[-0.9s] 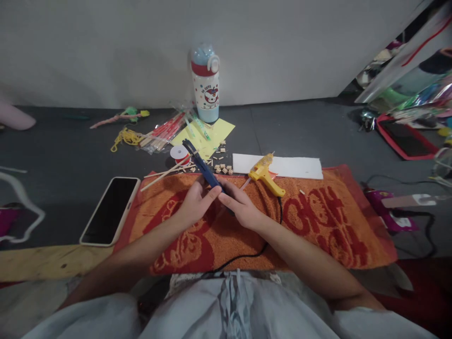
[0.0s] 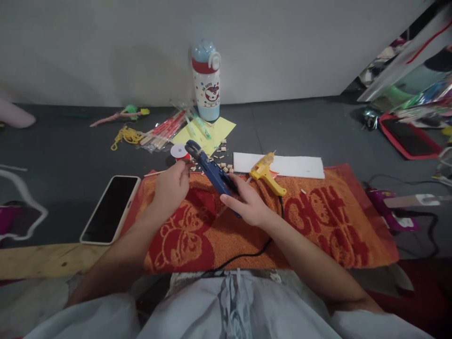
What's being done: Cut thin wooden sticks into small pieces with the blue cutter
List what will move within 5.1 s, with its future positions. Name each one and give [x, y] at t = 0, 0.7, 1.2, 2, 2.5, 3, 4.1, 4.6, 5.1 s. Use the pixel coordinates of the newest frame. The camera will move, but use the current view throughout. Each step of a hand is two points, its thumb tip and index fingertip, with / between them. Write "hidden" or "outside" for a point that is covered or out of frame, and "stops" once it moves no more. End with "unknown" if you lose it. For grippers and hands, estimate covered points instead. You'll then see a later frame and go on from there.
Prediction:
left hand: [188, 168]/[190, 174] [190, 167]/[191, 172] [191, 167]/[191, 155] [189, 167]/[189, 161] [194, 166]/[195, 172] [195, 166]/[195, 175] [188, 168]/[195, 164] [188, 166]/[196, 163] [191, 168]/[197, 171]
right hand: [220, 196]/[221, 177] [223, 200]/[220, 176] [222, 205]/[217, 178] [224, 207]/[217, 180] [220, 201]/[225, 173] [216, 202]/[227, 172] [224, 200]/[221, 175] [225, 195]/[220, 177] [227, 197]/[221, 175]

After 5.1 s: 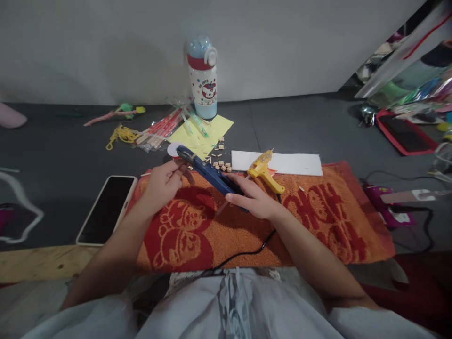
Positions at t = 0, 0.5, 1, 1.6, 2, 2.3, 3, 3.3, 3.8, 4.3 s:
thin wooden stick: hidden hidden [162, 174] [162, 174] [162, 174] [162, 174] [184, 159] [185, 159] [186, 162] [189, 163]
left hand: [188, 167]/[194, 170] [187, 165]/[193, 169] [213, 181]/[213, 174] [218, 185]/[212, 174] [217, 185]/[212, 175] [218, 182]/[212, 173] [182, 168]/[185, 168] [184, 168]/[187, 174] [189, 166]/[188, 176] [195, 164]/[195, 170]
right hand: [225, 196]/[219, 174] [223, 194]/[218, 175] [217, 190]/[214, 174] [213, 197]/[207, 179] [213, 196]/[208, 180] [214, 194]/[209, 178] [220, 190]/[217, 176] [219, 190]/[217, 177] [218, 191]/[213, 180] [216, 193]/[216, 175]

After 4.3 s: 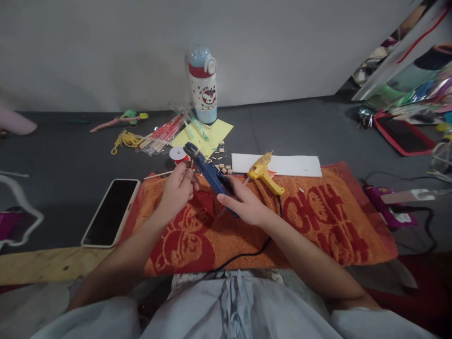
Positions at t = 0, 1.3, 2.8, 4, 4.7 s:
blue cutter: [211, 175] [213, 174] [214, 175] [225, 171] [216, 180]
thin wooden stick: [191, 166] [186, 166] [188, 166] [167, 156] [183, 170]
left hand: [196, 167]/[197, 173] [189, 169]/[185, 179] [186, 173]/[184, 180] [172, 159]/[175, 161] [193, 173]/[181, 175]
right hand: [217, 195]/[217, 177] [226, 189]/[220, 178] [226, 190]/[218, 180] [236, 182]/[224, 186] [245, 182]/[217, 202]

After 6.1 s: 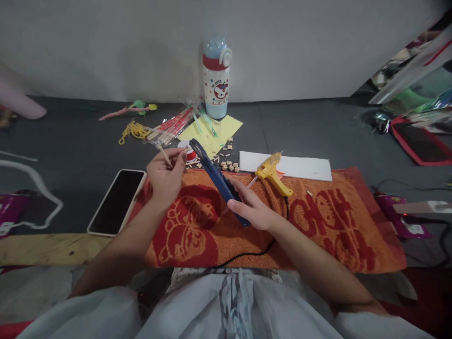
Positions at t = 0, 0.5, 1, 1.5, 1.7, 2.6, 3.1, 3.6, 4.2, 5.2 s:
blue cutter: [218, 178] [214, 177] [214, 174] [215, 173] [216, 172] [239, 164] [237, 165] [223, 177] [220, 178] [219, 176]
thin wooden stick: [165, 156] [171, 161] [176, 167] [179, 167] [176, 159] [190, 160] [191, 159] [196, 161] stops
left hand: [184, 152]/[184, 150] [192, 156]/[193, 159] [192, 163]/[193, 160] [192, 164]/[194, 158] [195, 161]/[196, 160] [193, 161]/[191, 161] [187, 159]/[190, 160] [197, 161]/[203, 163] [195, 167]/[199, 163] [196, 167]/[198, 166]
right hand: [225, 201]/[218, 187] [223, 204]/[218, 181] [225, 200]/[220, 180] [227, 193]/[221, 180] [228, 191]/[222, 179] [257, 162]/[235, 179] [250, 171]/[234, 183] [228, 192]/[225, 191] [228, 196]/[222, 183] [228, 193]/[223, 181]

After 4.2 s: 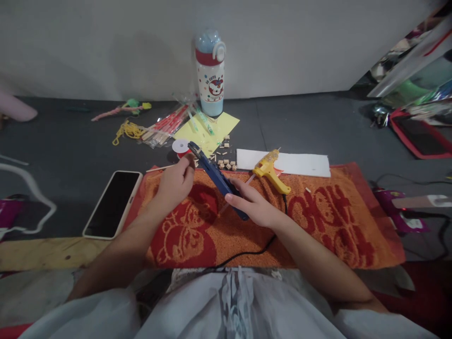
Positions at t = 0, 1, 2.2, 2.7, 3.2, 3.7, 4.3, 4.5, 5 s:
blue cutter: [217, 177] [216, 176] [218, 167] [212, 174] [213, 174] [213, 175] [217, 166] [213, 168] [211, 172]
thin wooden stick: [194, 160] [193, 162] [181, 168] [189, 160] [189, 161] [190, 161] [176, 163] stops
left hand: [191, 167]/[195, 163] [191, 167]/[194, 166] [213, 184]/[206, 192] [187, 165]/[188, 166] [185, 164]/[190, 170] [185, 166]/[189, 173] [219, 185]/[215, 184] [224, 185]/[225, 183] [224, 182]/[222, 179]
right hand: [225, 196]/[219, 182] [224, 193]/[220, 180] [226, 187]/[221, 173] [221, 196]/[218, 177] [223, 197]/[219, 177] [223, 196]/[219, 178] [226, 186]/[219, 174] [223, 189]/[215, 180] [219, 189]/[212, 185]

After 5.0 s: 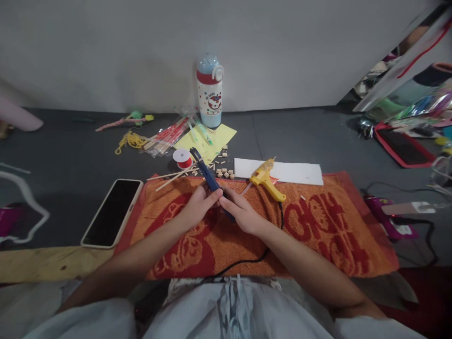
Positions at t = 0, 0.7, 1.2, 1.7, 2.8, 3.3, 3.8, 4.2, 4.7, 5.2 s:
blue cutter: [210, 181] [208, 180] [220, 177] [222, 176] [217, 184] [219, 178] [221, 181] [218, 186] [218, 190] [217, 184]
thin wooden stick: [176, 177] [176, 177] [176, 177] [197, 160] [194, 168] [192, 171] [194, 175] [190, 175] [185, 177] [190, 173]
left hand: [223, 190]/[221, 187] [222, 190]/[218, 188] [215, 181]/[216, 184] [195, 178]/[195, 167] [191, 173]/[196, 176] [196, 172]/[199, 178] [202, 175]/[201, 183] [203, 176]/[199, 177] [199, 177]/[196, 174] [202, 173]/[197, 180]
right hand: [218, 197]/[212, 193] [218, 198]/[212, 192] [226, 190]/[220, 192] [226, 192]/[222, 185] [225, 207]/[217, 187] [227, 203]/[229, 178] [232, 203]/[229, 178] [229, 209]/[225, 183] [230, 213]/[219, 184] [226, 208]/[226, 186]

